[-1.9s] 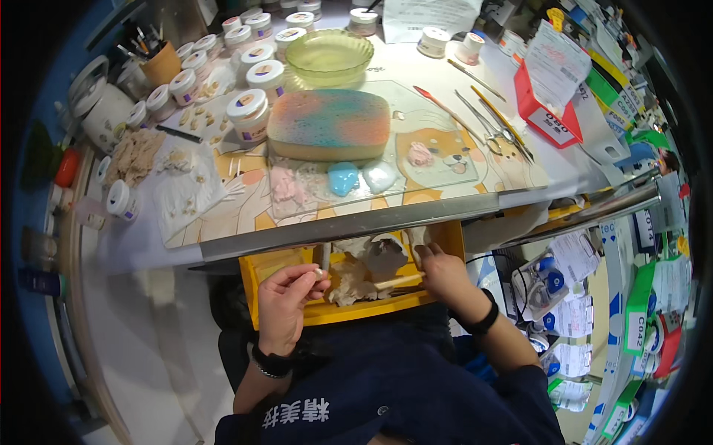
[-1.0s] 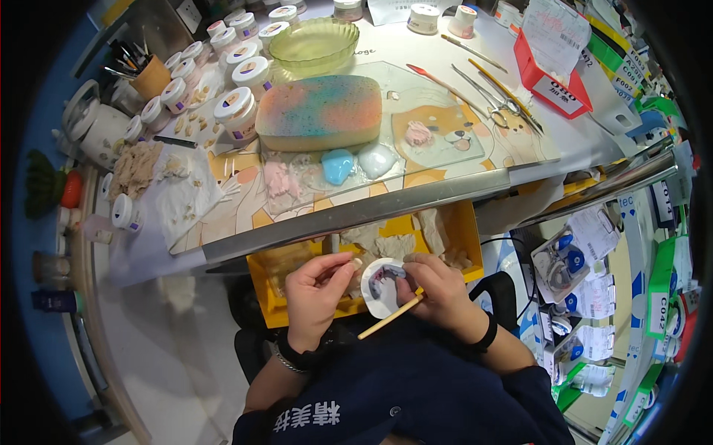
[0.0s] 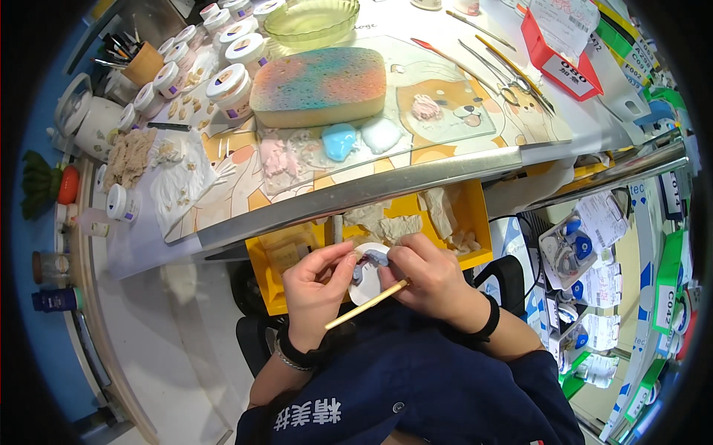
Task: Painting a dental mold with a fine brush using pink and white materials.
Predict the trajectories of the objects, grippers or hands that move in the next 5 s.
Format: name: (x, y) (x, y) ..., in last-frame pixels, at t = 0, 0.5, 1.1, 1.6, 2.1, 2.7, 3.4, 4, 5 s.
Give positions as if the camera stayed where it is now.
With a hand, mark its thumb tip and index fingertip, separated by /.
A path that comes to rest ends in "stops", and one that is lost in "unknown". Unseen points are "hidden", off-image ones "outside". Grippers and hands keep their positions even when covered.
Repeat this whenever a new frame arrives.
dental mold with white base: (370, 274) (370, 275) (371, 267) (376, 262) (379, 266) (367, 277) (371, 270) (333, 254) (348, 253)
fine brush with wooden handle: (374, 303) (371, 304) (386, 305) (414, 297) (423, 300) (419, 321) (426, 303) (504, 34) (444, 313)
small ivory dental crown: (359, 255) (360, 258) (372, 265) (382, 270) (384, 274) (376, 284) (380, 277) (336, 262) (358, 262)
left hand: (353, 259)/(352, 244) (352, 262)/(350, 250) (367, 270)/(363, 243) (374, 279)/(375, 244) (379, 286)/(378, 247) (390, 298)/(384, 231) (388, 291)/(385, 233) (365, 269)/(353, 223) (377, 255)/(353, 220)

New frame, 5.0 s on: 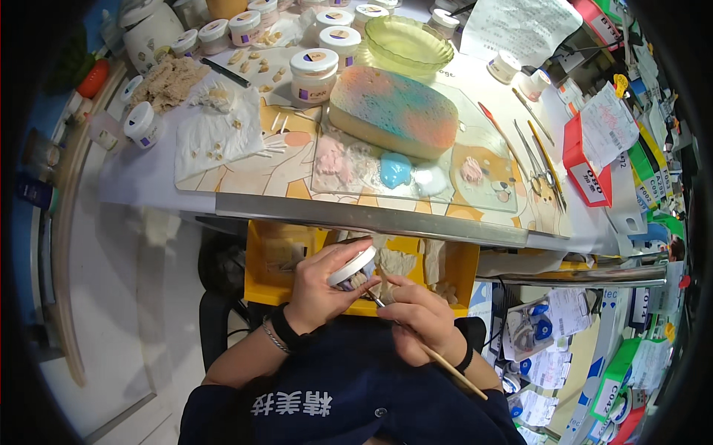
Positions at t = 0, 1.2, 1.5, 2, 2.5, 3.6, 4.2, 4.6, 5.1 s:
dental mold with white base: (353, 269) (356, 276) (356, 279) (349, 272) (335, 266) stops
fine brush with wooden handle: (427, 349) (432, 347) (431, 345) (462, 280) (438, 236) (433, 289) (443, 229) (444, 222) (441, 258)
small ivory dental crown: (358, 280) (361, 289) (357, 286) (352, 282) (338, 275) stops
left hand: (376, 280)/(368, 241) (377, 287)/(373, 246) (375, 288)/(375, 249) (374, 284)/(369, 244) (360, 278)/(352, 241) (358, 274)/(347, 239) stops
right hand: (395, 325)/(387, 316) (391, 314)/(386, 308) (389, 314)/(385, 305) (434, 258)/(424, 231) (407, 201)/(401, 192) (404, 268)/(384, 238) (395, 191)/(397, 182) (396, 184)/(398, 175) (402, 224)/(396, 203)

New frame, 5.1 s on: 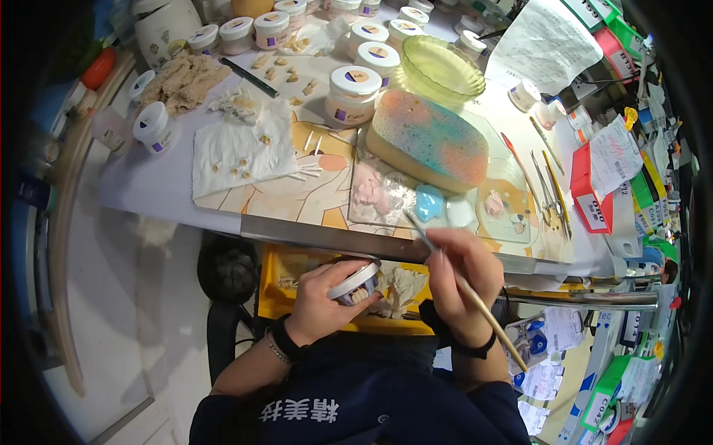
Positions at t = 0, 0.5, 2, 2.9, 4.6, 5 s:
dental mold with white base: (354, 285) (368, 292) (370, 295) (370, 297) (368, 296) (364, 292)
fine brush with wooden handle: (468, 290) (448, 351) (458, 357) (457, 353) (452, 356) (514, 251)
small ivory dental crown: (359, 295) (372, 304) (373, 309) (375, 311) (373, 309) (370, 302)
left hand: (378, 296)/(366, 264) (388, 302)/(384, 265) (390, 309)/(388, 269) (386, 309)/(389, 271) (390, 309)/(388, 269) (389, 305)/(380, 267)
right hand: (432, 256)/(429, 237) (406, 328)/(404, 322) (407, 331)/(405, 324) (410, 330)/(407, 322) (409, 331)/(404, 322) (492, 213)/(493, 207)

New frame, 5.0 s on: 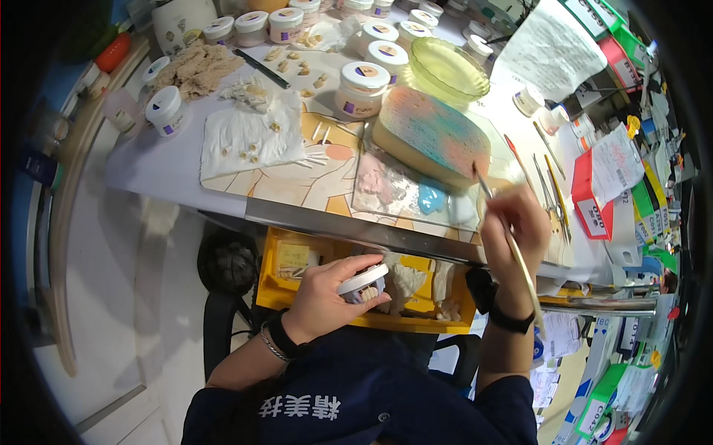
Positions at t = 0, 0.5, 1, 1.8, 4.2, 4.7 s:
fine brush with wooden handle: (514, 247) (477, 244) (473, 244) (429, 363) stops
right hand: (493, 209)/(494, 203) (444, 213)/(440, 203) (440, 210)/(439, 203) (394, 336)/(392, 331) (391, 341)/(390, 335) (399, 338)/(397, 326)

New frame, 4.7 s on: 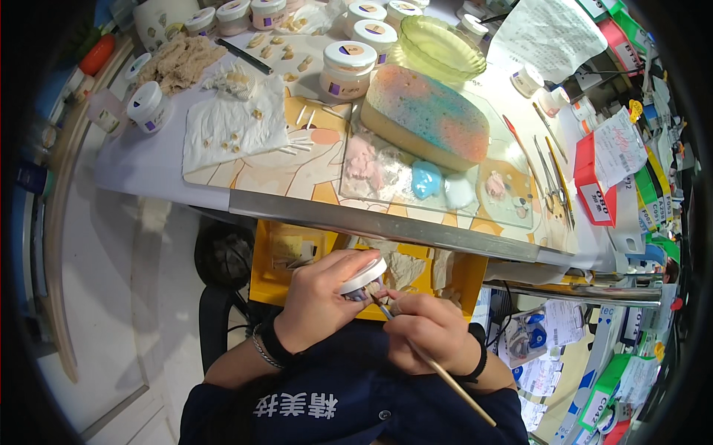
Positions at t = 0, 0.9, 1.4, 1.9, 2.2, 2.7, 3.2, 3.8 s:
dental mold with white base: (363, 279) (355, 266) stops
fine brush with wooden handle: (430, 363) (520, 275) (513, 241) (473, 251) (471, 237) (470, 233) (469, 234) (434, 359)
small ivory dental crown: (372, 287) (356, 272) (364, 284) stops
right hand: (396, 332)/(393, 320) (507, 258)/(500, 242) (494, 212)/(494, 208) (432, 215)/(431, 205) (430, 200)/(428, 191) (429, 196)/(427, 189) (427, 196)/(428, 186) (395, 331)/(388, 326)

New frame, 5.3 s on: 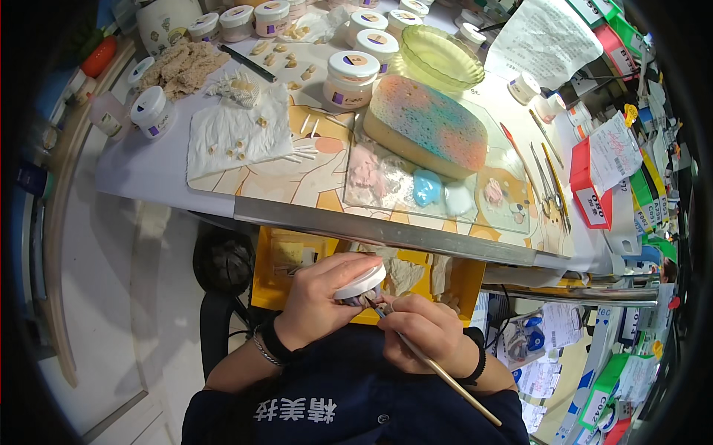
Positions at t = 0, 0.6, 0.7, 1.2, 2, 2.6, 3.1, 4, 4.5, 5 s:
fine brush with wooden handle: (431, 364) (428, 363) (429, 364) (438, 360) (436, 359) (473, 246) (466, 240) (428, 360) stops
right hand: (388, 331)/(385, 322) (385, 334)/(381, 323) (385, 334)/(380, 324) (393, 327)/(391, 319) (392, 328)/(389, 317) (427, 206)/(427, 197) (425, 203)/(426, 191) (386, 328)/(383, 321) stops

